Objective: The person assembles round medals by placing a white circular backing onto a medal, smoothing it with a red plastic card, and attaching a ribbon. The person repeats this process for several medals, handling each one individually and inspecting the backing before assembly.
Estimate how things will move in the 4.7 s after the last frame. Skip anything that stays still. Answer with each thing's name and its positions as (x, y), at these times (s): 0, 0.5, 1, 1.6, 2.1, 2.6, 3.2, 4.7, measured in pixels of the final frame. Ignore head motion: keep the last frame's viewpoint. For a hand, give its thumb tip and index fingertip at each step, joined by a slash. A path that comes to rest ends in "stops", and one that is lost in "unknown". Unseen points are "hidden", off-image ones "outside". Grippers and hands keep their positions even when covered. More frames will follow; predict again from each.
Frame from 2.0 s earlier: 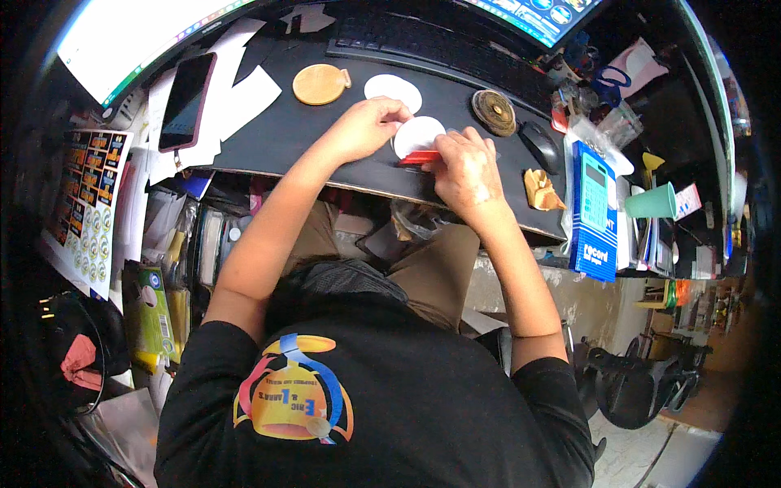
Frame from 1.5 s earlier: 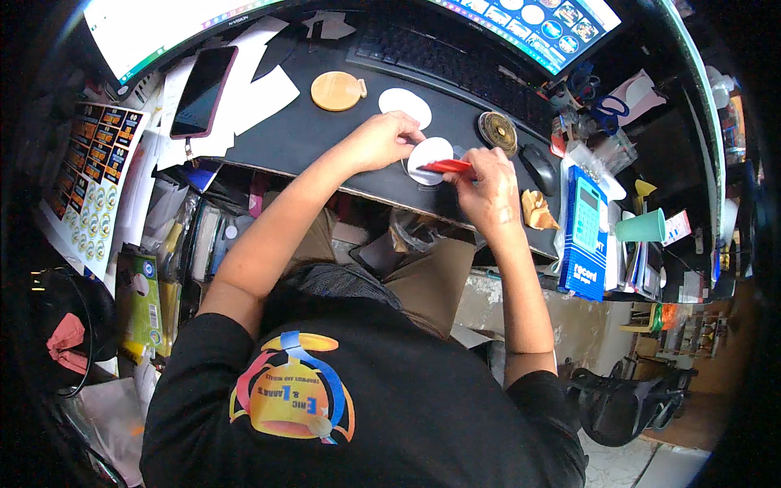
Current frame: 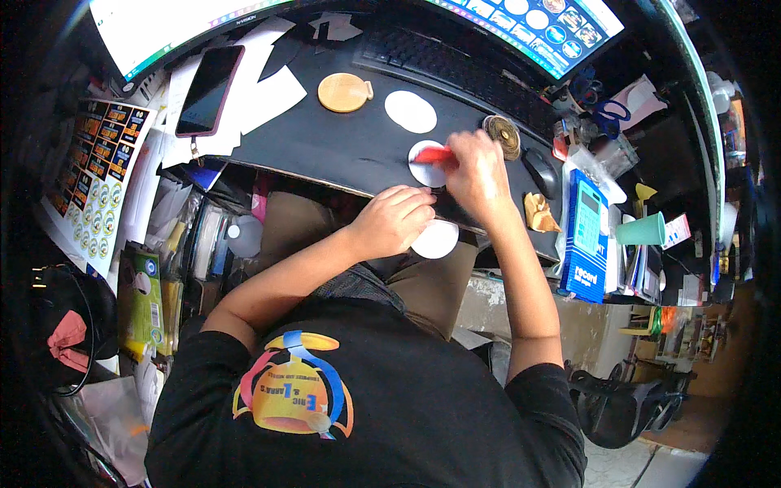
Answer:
red plastic squeegee card: (434, 156) (436, 130) (432, 185) (475, 129) (471, 150) stops
round white sticker liner: (434, 238) (438, 236) (434, 238) (425, 273) (436, 227) hidden hidden hidden
clear plastic bag: (420, 235) (420, 235) (420, 235) (420, 235) (423, 248) (459, 264) stops
left hand: (428, 225)/(428, 215) (430, 223)/(428, 215) (430, 221)/(428, 211) (403, 265)/(409, 260) (417, 236)/(421, 233) (436, 260)/(430, 255) (435, 244)/(435, 232) (434, 252)/(439, 250)
right hand: (445, 165)/(451, 158) (438, 142)/(451, 134) (448, 191)/(452, 183) (475, 139)/(495, 121) (434, 265)/(430, 259) (434, 294)/(442, 290) (434, 298)/(447, 295) (434, 305)/(428, 282)

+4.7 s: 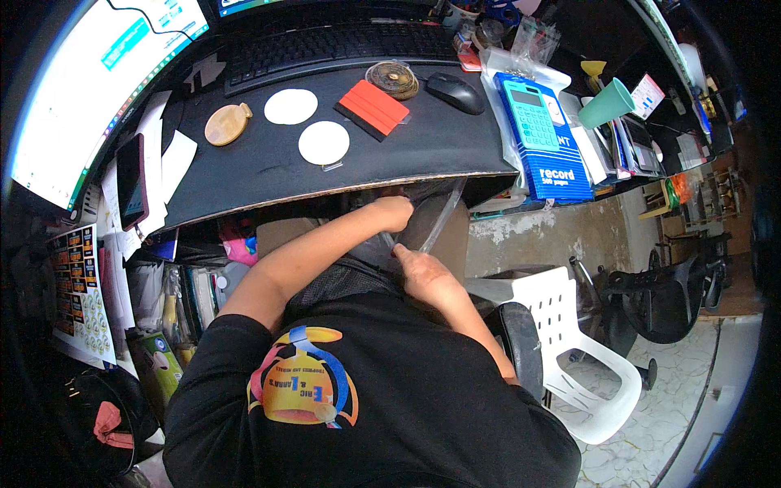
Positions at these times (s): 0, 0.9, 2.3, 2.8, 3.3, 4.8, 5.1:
red plastic squeegee card: (372, 109) (372, 109) (358, 102) (359, 93) (326, 126) (312, 149) (312, 149)
bronze medal with white backing: (323, 143) (333, 157) (317, 157) (311, 163) (307, 165) (298, 149) (331, 118)
clear plastic bag: (421, 222) (357, 220) stops
left hand: (399, 219)/(405, 215) (340, 162)/(336, 142) (335, 184)/(334, 139) (333, 189)/(297, 121) (326, 192)/(293, 117) (267, 130)/(321, 127) (282, 133)/(345, 149)
right hand: (412, 270)/(397, 252) (366, 168)/(357, 151) (361, 124)/(377, 78) (360, 120)/(385, 71) (357, 128)/(353, 122) (317, 185)/(313, 102) (338, 151)/(350, 88)

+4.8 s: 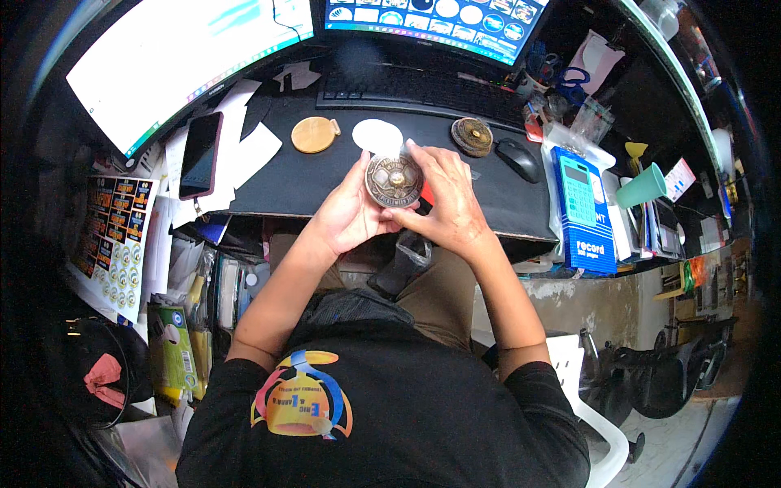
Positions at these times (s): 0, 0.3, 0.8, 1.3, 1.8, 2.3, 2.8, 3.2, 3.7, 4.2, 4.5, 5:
red plastic squeegee card: (427, 194) (427, 194) (427, 194) (429, 189) (488, 187) stops
bronze medal with white backing: (394, 181) (427, 160) (472, 131) stops
round tan medal with red line: (314, 134) (314, 134) (308, 132) (320, 128) (386, 157) (398, 161) (408, 161) (410, 166) (358, 143) (348, 158) stops
left hand: (359, 153)/(409, 165) (372, 160)/(422, 189) (358, 148)/(340, 116) (335, 142)/(317, 102) (400, 177)/(392, 129) (403, 180)/(407, 139) (409, 182)/(416, 141) (414, 187)/(421, 145) (374, 141)/(374, 122) (326, 134)/(360, 131) stops
right hand: (395, 216)/(412, 142) (416, 190)/(440, 137) (458, 138)/(483, 126) (418, 204)/(427, 171) (394, 161)/(396, 154) (415, 160)/(411, 158) (423, 164)/(421, 164) (425, 172)/(423, 164) (412, 177)/(409, 173) (382, 228)/(387, 192) (390, 223)/(394, 185) (416, 250)/(404, 229)

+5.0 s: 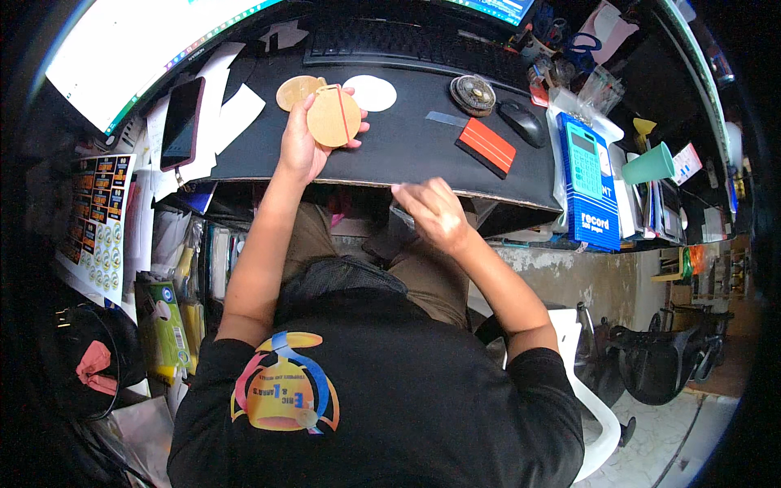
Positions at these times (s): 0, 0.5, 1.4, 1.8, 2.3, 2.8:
round tan medal with red line: (333, 118) (339, 123) (378, 133) (379, 137) stops
clear plastic strip: (447, 118) (447, 118) (436, 123) (433, 85) (407, 127) (408, 128)
left hand: (309, 93)/(352, 91) (316, 95)/(359, 97) (392, 159)/(368, 108) (389, 160)/(373, 111) (383, 159)/(377, 115) (382, 160)/(378, 116)
right hand: (410, 214)/(397, 191) (411, 204)/(411, 192) (443, 131)/(444, 117) (436, 94)/(436, 86) (412, 122)/(423, 123) (410, 121)/(425, 127)

